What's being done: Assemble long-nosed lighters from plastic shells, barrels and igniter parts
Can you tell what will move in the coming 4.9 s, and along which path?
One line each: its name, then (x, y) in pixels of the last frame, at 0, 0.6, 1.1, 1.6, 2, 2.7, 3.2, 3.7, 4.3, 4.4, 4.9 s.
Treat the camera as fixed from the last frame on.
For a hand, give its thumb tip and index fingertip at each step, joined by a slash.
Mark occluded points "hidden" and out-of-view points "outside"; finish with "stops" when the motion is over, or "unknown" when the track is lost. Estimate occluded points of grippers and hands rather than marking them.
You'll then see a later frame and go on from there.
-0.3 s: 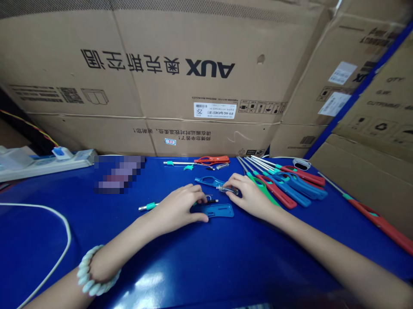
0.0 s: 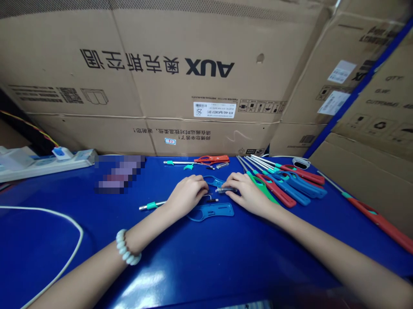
clear gas tank with valve: (226, 191) (224, 191) (223, 192) (221, 192) (221, 192) (219, 193) stops
right hand: (227, 192)/(222, 191) (225, 192)/(220, 190) (225, 192)/(219, 190) (223, 193)/(219, 191) (223, 194)/(218, 191) (222, 195)/(218, 192) stops

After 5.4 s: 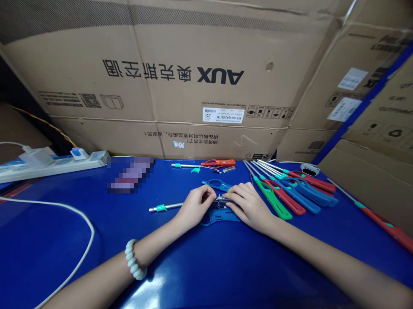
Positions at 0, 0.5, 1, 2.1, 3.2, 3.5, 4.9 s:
metal barrel with green collar and wired igniter: (168, 207) (168, 207) (168, 207) (168, 207) (187, 199) (192, 193) (188, 210)
clear gas tank with valve: (223, 199) (222, 199) (222, 199) (224, 196) (222, 198) (225, 195) (226, 211)
left hand: (218, 194)/(215, 201) (216, 195)/(214, 201) (215, 194)/(214, 199) (209, 194)/(212, 186) (186, 199)/(189, 201) (188, 192)/(190, 195) (183, 208)/(188, 214)
right hand: (227, 202)/(223, 199) (227, 202)/(223, 199) (227, 201)/(224, 198) (227, 198)/(224, 195) (223, 201)/(221, 198) (226, 197)/(223, 195) (228, 211)/(225, 213)

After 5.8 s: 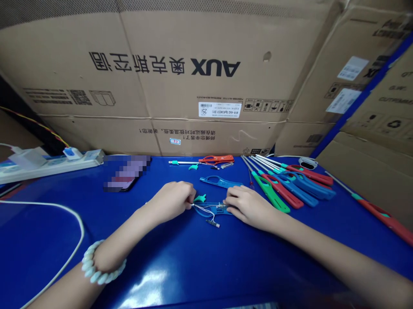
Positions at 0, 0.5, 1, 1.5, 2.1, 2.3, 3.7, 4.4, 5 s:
metal barrel with green collar and wired igniter: (192, 205) (162, 205) (145, 211) (147, 218) (147, 218) (147, 219) (156, 218) (158, 214) (156, 209)
left hand: (185, 202)/(188, 206) (194, 202)/(194, 208) (187, 203)/(189, 208) (192, 206)/(195, 213) (193, 206)/(195, 213) (192, 207)/(195, 213) (206, 205)/(209, 211) (204, 208)/(206, 214) (203, 207)/(204, 213)
right hand: (227, 208)/(228, 209) (228, 207)/(225, 202) (220, 207)/(217, 207) (221, 209)/(221, 212) (223, 206)/(221, 211) (224, 206)/(222, 211) (225, 210)/(219, 213) (220, 209)/(217, 211) (217, 213)/(212, 211)

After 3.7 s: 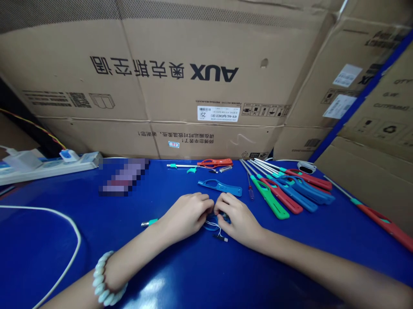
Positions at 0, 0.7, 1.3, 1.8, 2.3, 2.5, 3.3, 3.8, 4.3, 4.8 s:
metal barrel with green collar and wired igniter: (152, 223) (153, 219) (152, 214) (195, 213) (190, 212) (138, 219) stops
green plastic trigger: (200, 202) (200, 202) (200, 202) (200, 202) (200, 202) (200, 202) (201, 204) (201, 204) (204, 209) (206, 214)
left hand: (204, 210)/(207, 216) (202, 213)/(203, 220) (201, 211)/(202, 218) (193, 203)/(197, 210) (194, 199)/(198, 200) (196, 200)/(199, 202) (196, 201)/(196, 206) (194, 202)/(195, 207) (200, 204)/(204, 208) (203, 211)/(206, 215)
right hand: (223, 215)/(217, 218) (218, 214)/(215, 216) (215, 218)/(210, 216) (215, 219)/(211, 215) (215, 217)/(209, 214) (213, 227)/(218, 226) (218, 218)/(221, 222) (220, 217)/(221, 221) (222, 214)/(220, 218) (220, 213)/(219, 216)

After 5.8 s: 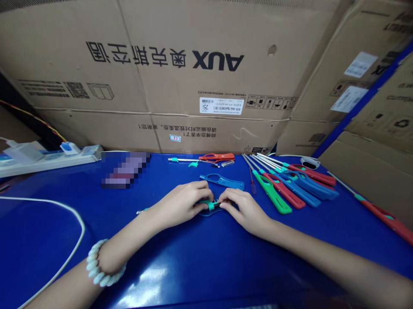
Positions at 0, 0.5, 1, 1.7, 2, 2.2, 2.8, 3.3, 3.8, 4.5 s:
left hand: (207, 204)/(211, 205) (207, 201)/(212, 205) (202, 198)/(211, 203) (199, 197)/(209, 205) (198, 198)/(207, 206) (198, 198)/(206, 206) (200, 197)/(204, 206) (201, 198)/(203, 207) (201, 197)/(202, 207) (205, 205)/(203, 212)
right hand: (221, 203)/(220, 208) (220, 202)/(220, 207) (219, 202)/(218, 208) (218, 204)/(217, 208) (217, 205)/(218, 209) (217, 205)/(218, 210) (216, 205)/(218, 209) (216, 205)/(218, 210) (216, 205)/(220, 210) (220, 212)/(220, 215)

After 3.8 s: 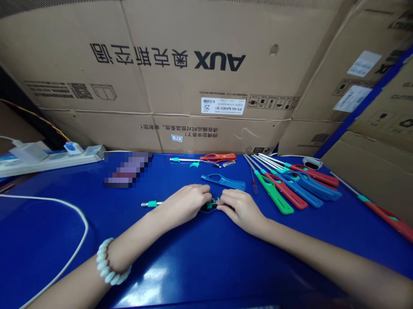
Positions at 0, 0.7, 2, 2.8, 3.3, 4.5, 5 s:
metal barrel with green collar and wired igniter: (155, 203) (155, 203) (148, 208) (198, 201) (198, 200) (174, 200) (174, 200)
left hand: (202, 197)/(203, 207) (206, 204)/(204, 212) (200, 199)/(204, 205) (196, 198)/(198, 201) (193, 196)/(196, 203) (200, 189)/(201, 192) (227, 224)/(246, 207)
right hand: (217, 205)/(221, 210) (222, 212)/(221, 214) (220, 209)/(217, 207) (221, 207)/(218, 206) (228, 195)/(222, 198) (244, 186)/(238, 188) (244, 184)/(239, 188)

